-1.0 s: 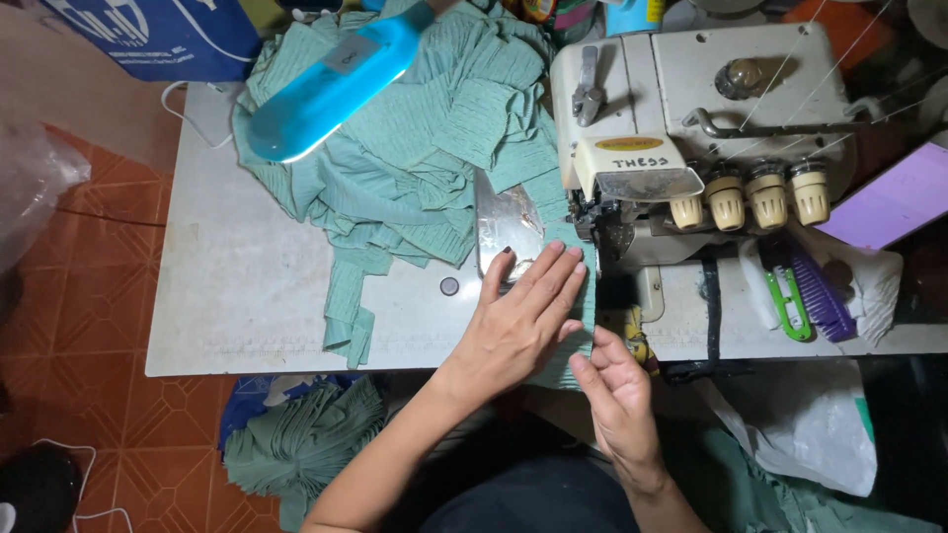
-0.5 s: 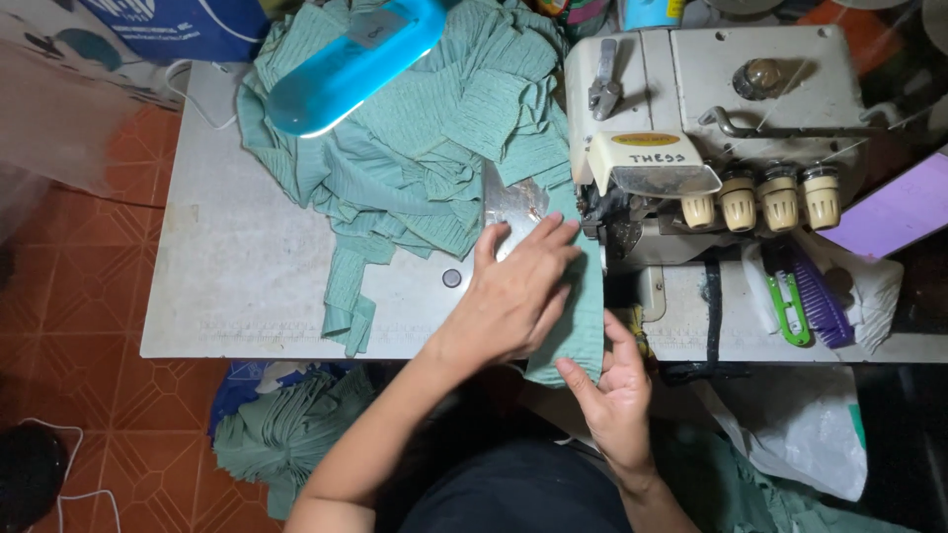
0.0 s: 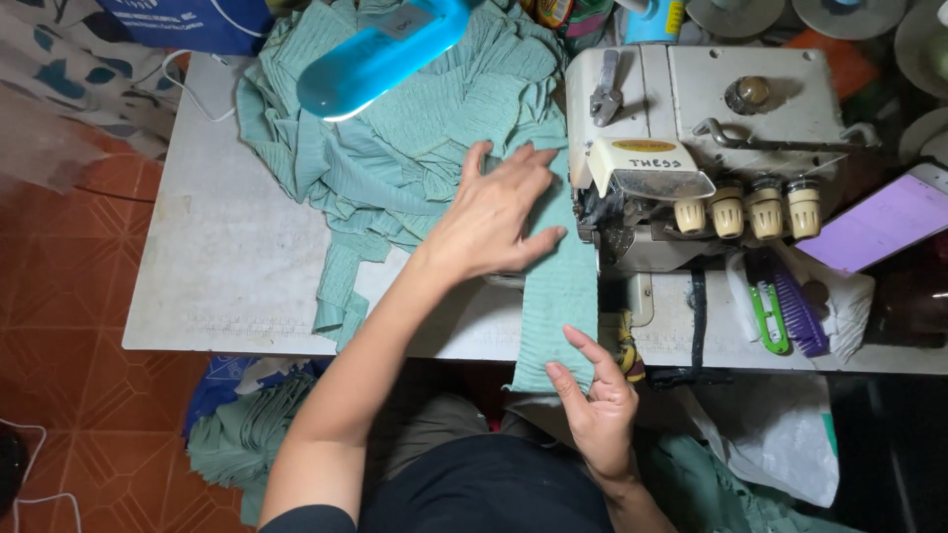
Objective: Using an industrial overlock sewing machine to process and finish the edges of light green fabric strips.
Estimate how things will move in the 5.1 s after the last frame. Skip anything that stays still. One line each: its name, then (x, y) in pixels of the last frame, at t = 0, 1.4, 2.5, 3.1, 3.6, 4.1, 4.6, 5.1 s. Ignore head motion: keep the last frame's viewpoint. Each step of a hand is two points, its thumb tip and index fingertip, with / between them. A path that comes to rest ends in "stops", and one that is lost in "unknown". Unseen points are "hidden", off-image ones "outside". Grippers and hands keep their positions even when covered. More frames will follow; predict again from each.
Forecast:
light green fabric strip: (560, 281) (565, 241) (528, 148) (549, 164) stops
light green fabric strip: (338, 293) (338, 293) (338, 293) (338, 293) (328, 289) (462, 392) (548, 307) (562, 326)
pile of light green fabric: (407, 130) (407, 130) (375, 121) (397, 141) stops
left hand: (559, 232)/(546, 188) (566, 310)/(556, 251) (474, 175)/(475, 158) (376, 362)/(341, 331) (362, 333)/(363, 330) outside (521, 441)/(527, 397) (562, 323)/(569, 289)
right hand: (552, 368)/(568, 330) (572, 318)/(592, 284) (570, 326)/(568, 305) (493, 353)/(486, 338) (479, 361)/(459, 350) (445, 303)/(408, 298) (544, 311)/(527, 294) (529, 381)/(521, 359)

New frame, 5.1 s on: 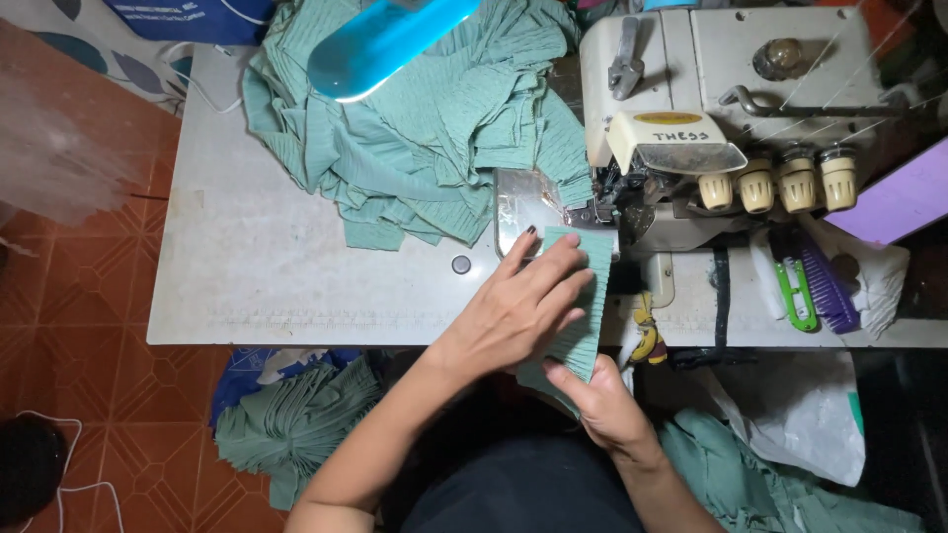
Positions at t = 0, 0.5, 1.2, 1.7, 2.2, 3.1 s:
light green fabric strip: (563, 145) (563, 145) (560, 113) (543, 89) (515, 93) hidden
light green fabric strip: (581, 308) (587, 304) (579, 274) (579, 258) (579, 253) (571, 191)
pile of light green fabric: (407, 126) (407, 126) (407, 126) (395, 111) (387, 107) (396, 120)
left hand: (582, 305)/(588, 270) (588, 274)/(595, 251) (585, 224)/(567, 175) (567, 135)/(559, 67) (455, 94)/(439, 65) (588, 253)/(573, 183)
right hand: (548, 364)/(539, 343) (555, 356)/(536, 347) (568, 357)/(569, 327) (567, 360)/(613, 310) (569, 339)/(599, 293) (591, 281)/(597, 242)

